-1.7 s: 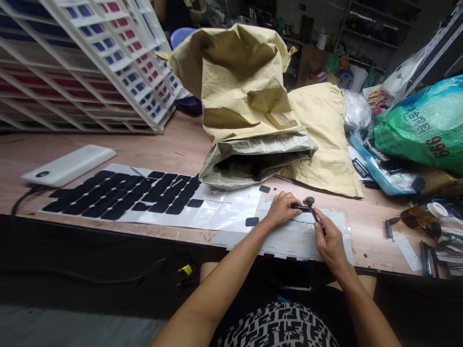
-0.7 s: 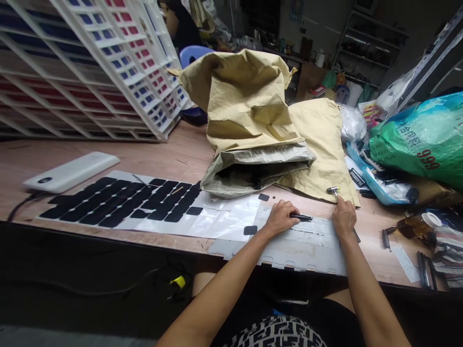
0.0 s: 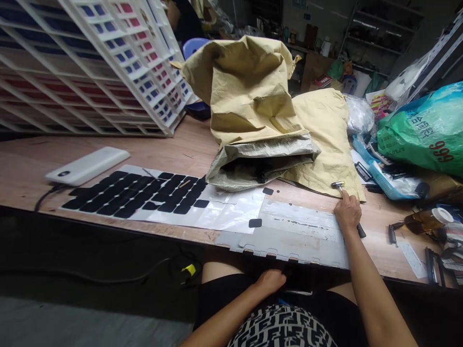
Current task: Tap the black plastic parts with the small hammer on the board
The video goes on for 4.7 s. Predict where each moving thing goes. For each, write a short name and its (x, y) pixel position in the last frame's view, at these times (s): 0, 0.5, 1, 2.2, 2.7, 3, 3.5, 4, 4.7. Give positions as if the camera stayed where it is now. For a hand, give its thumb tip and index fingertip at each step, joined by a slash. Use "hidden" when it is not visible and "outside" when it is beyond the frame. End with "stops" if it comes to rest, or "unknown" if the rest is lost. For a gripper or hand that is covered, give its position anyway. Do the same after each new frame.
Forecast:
small hammer: (344, 200) (344, 199) (343, 200) (315, 223) (334, 207) (345, 193) stops
black plastic part: hidden hidden (251, 179) (307, 212) (309, 213) (308, 213) (307, 298) hidden hidden
left hand: (289, 276)/(292, 271) (282, 199)/(279, 202) (258, 185)/(254, 185) (306, 216)/(303, 214) (306, 216)/(304, 213) (305, 216)/(304, 213) (306, 296)/(306, 287) unknown
right hand: (343, 201)/(344, 191) (342, 201)/(344, 191) (342, 201)/(343, 191) (319, 227)/(313, 214) (335, 210)/(332, 199) (348, 194)/(345, 186) (344, 196)/(345, 186) stops

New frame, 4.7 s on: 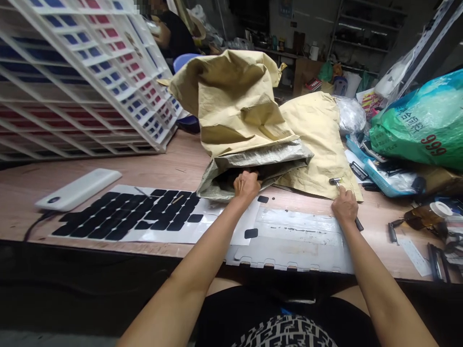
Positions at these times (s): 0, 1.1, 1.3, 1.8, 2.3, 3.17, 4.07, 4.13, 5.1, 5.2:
small hammer: (342, 196) (316, 221) (317, 226) (321, 230) (345, 200) (342, 198) (343, 197) (343, 197) (319, 226) (317, 230)
black plastic part: hidden hidden hidden hidden hidden hidden (274, 190) (291, 203) (305, 218) (304, 216)
left hand: (262, 182)/(261, 178) (304, 220)/(303, 215) (304, 221)/(303, 215) (303, 220)/(303, 217) (304, 220)/(303, 218) (294, 293)/(300, 286) (279, 192)/(276, 191) (293, 204)/(290, 203) (306, 223)/(304, 218) (306, 223)/(304, 219)
right hand: (340, 196)/(341, 187) (319, 228)/(315, 214) (318, 232)/(312, 217) (325, 235)/(318, 220) (346, 200)/(343, 190) (342, 200)/(343, 189) (341, 200)/(342, 189) (341, 199)/(342, 189) (319, 234)/(314, 217) (318, 234)/(312, 218)

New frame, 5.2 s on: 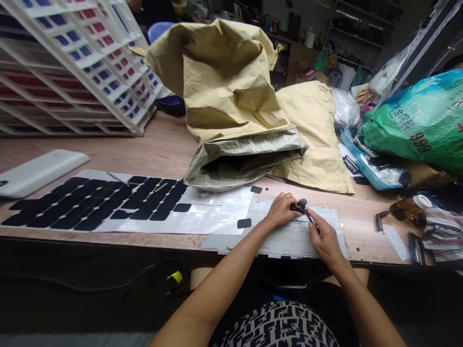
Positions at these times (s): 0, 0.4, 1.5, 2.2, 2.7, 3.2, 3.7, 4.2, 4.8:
small hammer: (311, 220) (315, 221) (336, 191) (336, 190) (336, 190) (336, 191) (317, 207) (308, 220) (333, 191)
black plastic part: (298, 207) (299, 209) (294, 277) hidden hidden hidden hidden hidden hidden
black plastic part: hidden hidden hidden hidden (271, 184) (294, 211) stops
left hand: (300, 213)/(298, 210) (300, 213)/(299, 210) (295, 281)/(295, 280) (250, 163)/(242, 166) (275, 188)/(271, 186) (296, 215)/(296, 209) (295, 212)/(296, 208) stops
right hand: (312, 224)/(306, 208) (317, 225)/(312, 210) (334, 192)/(336, 181) (334, 191)/(336, 181) (333, 192)/(335, 181) (333, 192)/(335, 181) (319, 211)/(316, 197) (311, 226)/(304, 211) (334, 196)/(332, 185)

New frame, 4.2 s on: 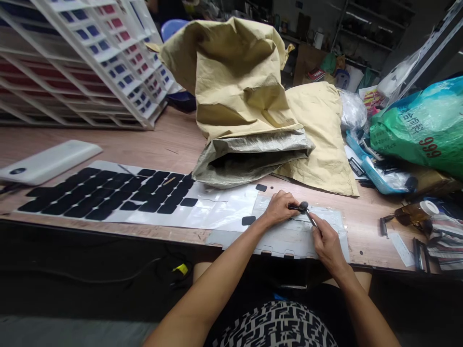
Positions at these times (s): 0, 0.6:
small hammer: (313, 221) (337, 193)
right hand: (315, 227)/(309, 212) (338, 199)/(336, 187)

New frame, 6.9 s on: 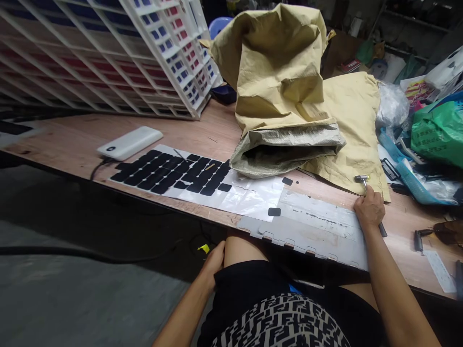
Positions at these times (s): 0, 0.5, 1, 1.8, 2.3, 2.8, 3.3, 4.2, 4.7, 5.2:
open tan paper sack: (279, 89) (279, 89) (292, 90) (287, 93) (281, 74) (289, 80) (298, 84) (294, 72) (294, 87) (294, 87)
pile of black plastic parts: hidden hidden hidden hidden hidden (297, 184) (297, 179) (303, 167) (308, 179) (308, 179)
right hand: (363, 197)/(368, 186) (363, 197)/(367, 186) (362, 197)/(367, 187) (331, 99)/(338, 102) (340, 77)/(335, 85) (367, 92)/(356, 74) (285, 205)/(282, 188) (300, 181)/(299, 169) (331, 191)/(330, 181) (362, 206)/(363, 200)

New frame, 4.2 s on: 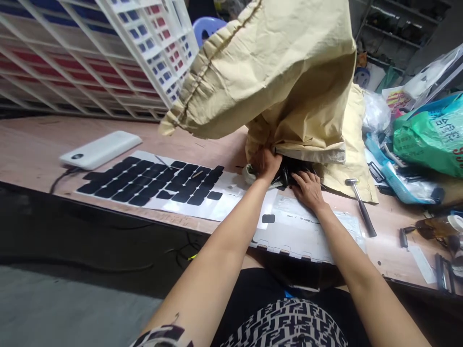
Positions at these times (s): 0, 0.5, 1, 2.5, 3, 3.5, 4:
small hammer: (361, 205) (361, 205) (359, 205) (340, 246) (335, 243) stops
open tan paper sack: (286, 82) (283, 94) stops
pile of black plastic parts: (295, 172) (301, 184) stops
left hand: (280, 153)/(274, 147) (288, 185)/(281, 182) (288, 193)/(283, 191) (314, 232)/(315, 227) (314, 230)/(316, 227) (312, 230)/(317, 225) (312, 230)/(314, 226)
right hand: (293, 186)/(292, 174) (323, 195)/(322, 185) (353, 208)/(354, 202) (344, 260)/(340, 242) (342, 259)/(337, 239) stops

